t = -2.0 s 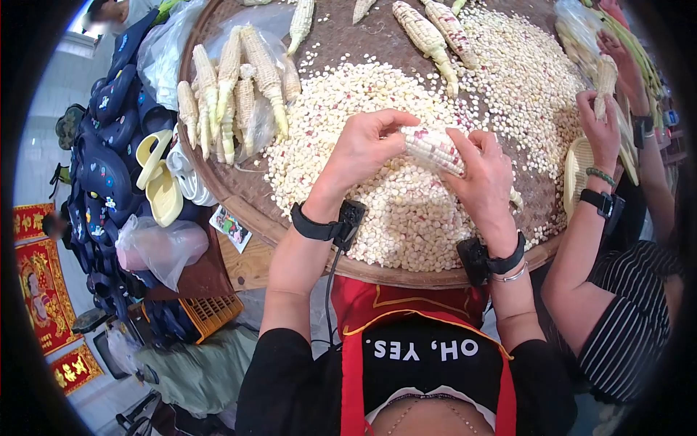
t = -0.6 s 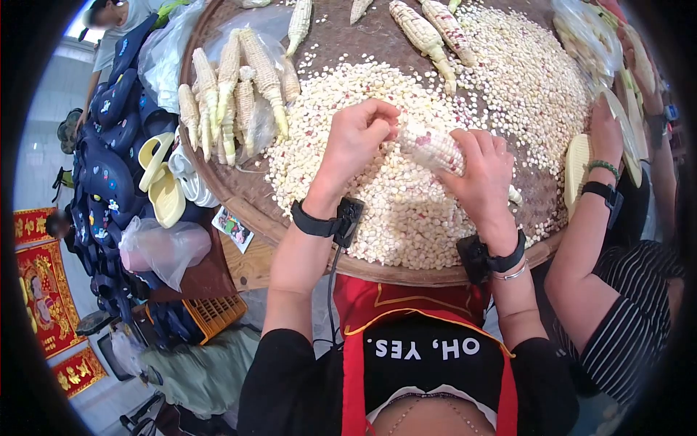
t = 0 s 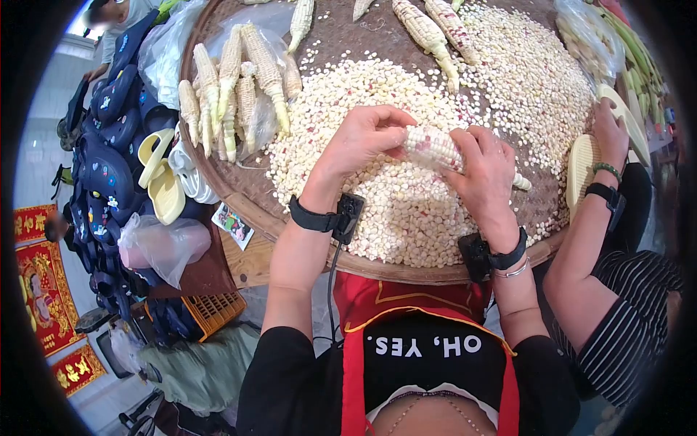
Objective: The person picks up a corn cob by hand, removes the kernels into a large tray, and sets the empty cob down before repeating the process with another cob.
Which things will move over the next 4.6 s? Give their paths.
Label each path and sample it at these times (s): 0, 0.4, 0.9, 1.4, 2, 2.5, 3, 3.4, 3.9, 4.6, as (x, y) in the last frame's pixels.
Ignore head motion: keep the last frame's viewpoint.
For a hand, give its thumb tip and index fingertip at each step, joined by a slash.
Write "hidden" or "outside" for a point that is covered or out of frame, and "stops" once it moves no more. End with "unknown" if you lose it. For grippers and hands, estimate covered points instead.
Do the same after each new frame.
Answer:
left hand: (405, 133)/(412, 127) (395, 129)/(404, 123) (417, 140)/(420, 117) (409, 136)/(418, 116) (387, 120)/(399, 108) (410, 131)/(414, 120) (399, 132)/(408, 122) (406, 121)/(416, 118) (416, 137)/(424, 122) (385, 120)/(397, 115)

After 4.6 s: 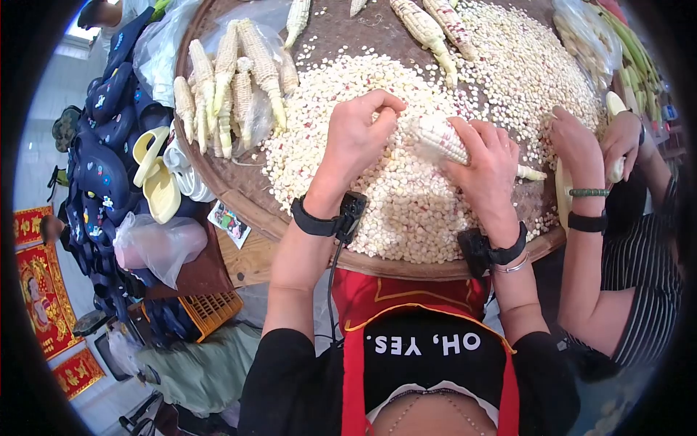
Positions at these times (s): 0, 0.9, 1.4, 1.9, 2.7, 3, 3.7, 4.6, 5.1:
white corn cob with purple speckles: (444, 142) (447, 148) (442, 146) (442, 147) (446, 142) (445, 139) (455, 130) (451, 130) (440, 132)
left hand: (384, 114)/(397, 109) (415, 136)/(418, 128) (387, 117)/(395, 112) (413, 123)/(423, 118) (393, 106)/(400, 92) (436, 148)/(437, 123) (417, 134)/(421, 103) (395, 113)/(406, 93) (405, 112)/(406, 89)
right hand: (447, 161)/(452, 122) (445, 164)/(442, 126) (444, 162)/(442, 123) (433, 163)/(442, 124) (444, 159)/(447, 121) (449, 157)/(448, 119) (462, 153)/(469, 111) (460, 153)/(467, 114) (438, 170)/(446, 126)

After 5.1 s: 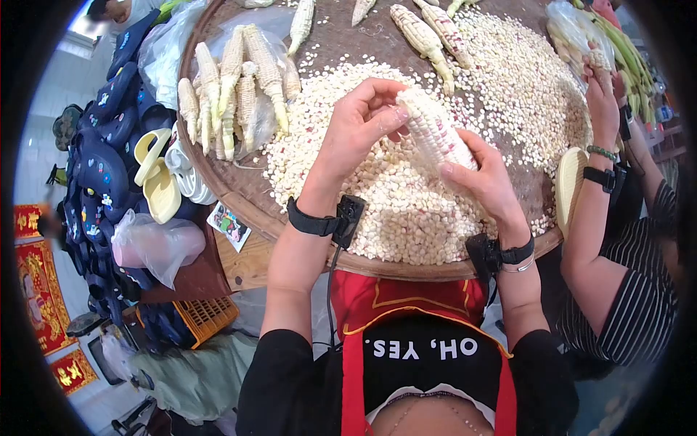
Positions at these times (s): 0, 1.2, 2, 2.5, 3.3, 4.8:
white corn cob with purple speckles: (438, 134) (443, 125) (445, 148) (447, 138) (449, 140) (444, 134)
left hand: (406, 113)/(407, 93) (395, 108)/(399, 82) (397, 137)/(404, 122) (373, 110)/(379, 96) (403, 132)/(412, 117) (404, 113)/(414, 101)
right hand: (437, 170)/(444, 130) (452, 158)/(466, 124) (458, 171)/(465, 137) (456, 165)/(466, 133) (458, 163)/(468, 130) (453, 163)/(459, 122)

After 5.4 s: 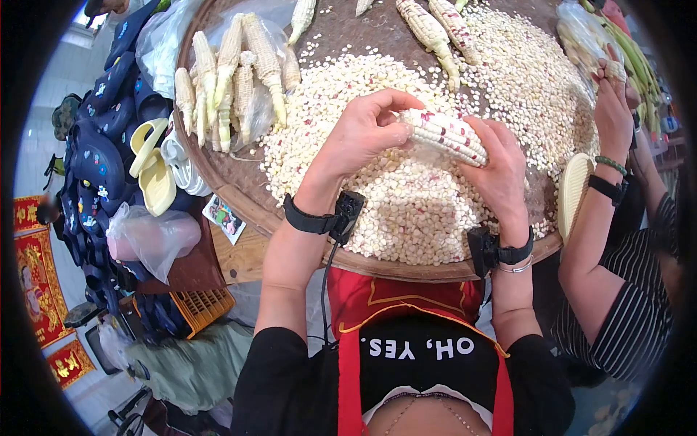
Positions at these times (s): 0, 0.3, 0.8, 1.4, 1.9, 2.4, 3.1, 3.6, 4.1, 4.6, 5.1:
left hand: (411, 127)/(420, 109) (396, 128)/(408, 115) (400, 102)/(412, 96) (405, 114)/(414, 102) (403, 116)/(412, 105) (411, 126)/(416, 107) (392, 105)/(402, 100) (403, 117)/(411, 111) (408, 126)/(418, 115) (385, 112)/(390, 106) (406, 116)/(414, 109)
right hand: (467, 160)/(467, 119) (463, 163)/(462, 122) (453, 157)/(467, 114) (465, 158)/(476, 116) (466, 157)/(472, 117) (467, 159)/(471, 120) (467, 159)/(470, 122) (471, 158)/(471, 120) stops

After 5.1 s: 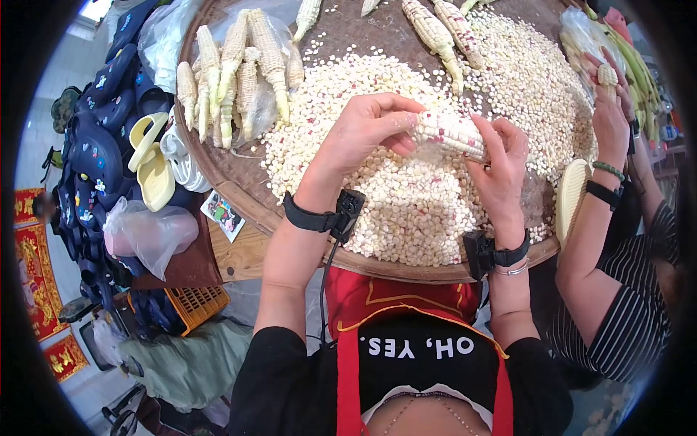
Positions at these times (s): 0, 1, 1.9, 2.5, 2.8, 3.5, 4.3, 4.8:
white corn cob with purple speckles: (454, 134) (457, 139) (458, 137) (453, 146) (449, 143) (455, 140) (450, 138) (451, 148)
left hand: (412, 117)/(420, 111) (411, 132)/(418, 122) (427, 139)/(435, 111) (416, 142)/(426, 124) (411, 131)/(418, 118) (418, 126)/(422, 116) (409, 112)/(417, 107) (421, 128)/(432, 116)
right hand: (475, 160)/(475, 121) (477, 148)/(467, 128) (458, 159)/(470, 120) (456, 167)/(465, 125) (450, 166)/(459, 128) (466, 164)/(466, 126) (458, 163)/(466, 126) (443, 169)/(454, 128)

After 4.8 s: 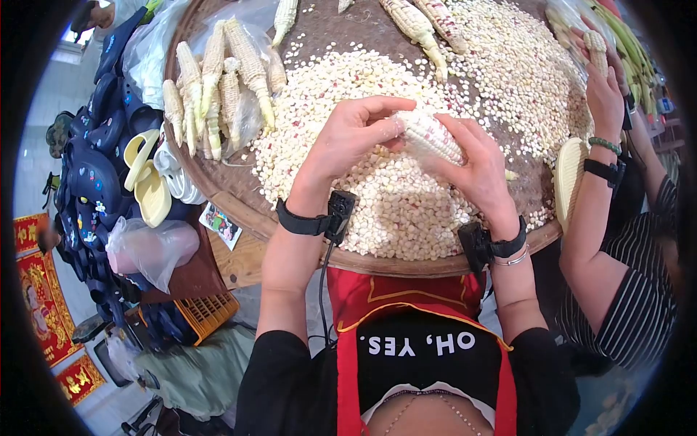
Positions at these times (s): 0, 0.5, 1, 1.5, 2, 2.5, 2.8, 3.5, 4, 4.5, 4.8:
left hand: (401, 122)/(412, 108) (400, 135)/(409, 123) (389, 120)/(398, 105) (397, 124)/(405, 112) (404, 138)/(412, 122) (395, 114)/(402, 107) (409, 128)/(412, 116) (404, 134)/(410, 126) (406, 121)/(412, 106) (407, 133)/(409, 116) (401, 126)/(409, 113)
right hand: (431, 161)/(438, 117) (432, 163)/(439, 121) (433, 160)/(441, 119) (437, 158)/(441, 119) (447, 156)/(438, 123) (450, 153)/(442, 120) (456, 149)/(443, 120) (450, 147)/(435, 128) (458, 148)/(447, 117) (452, 153)/(442, 121) (447, 156)/(438, 122)

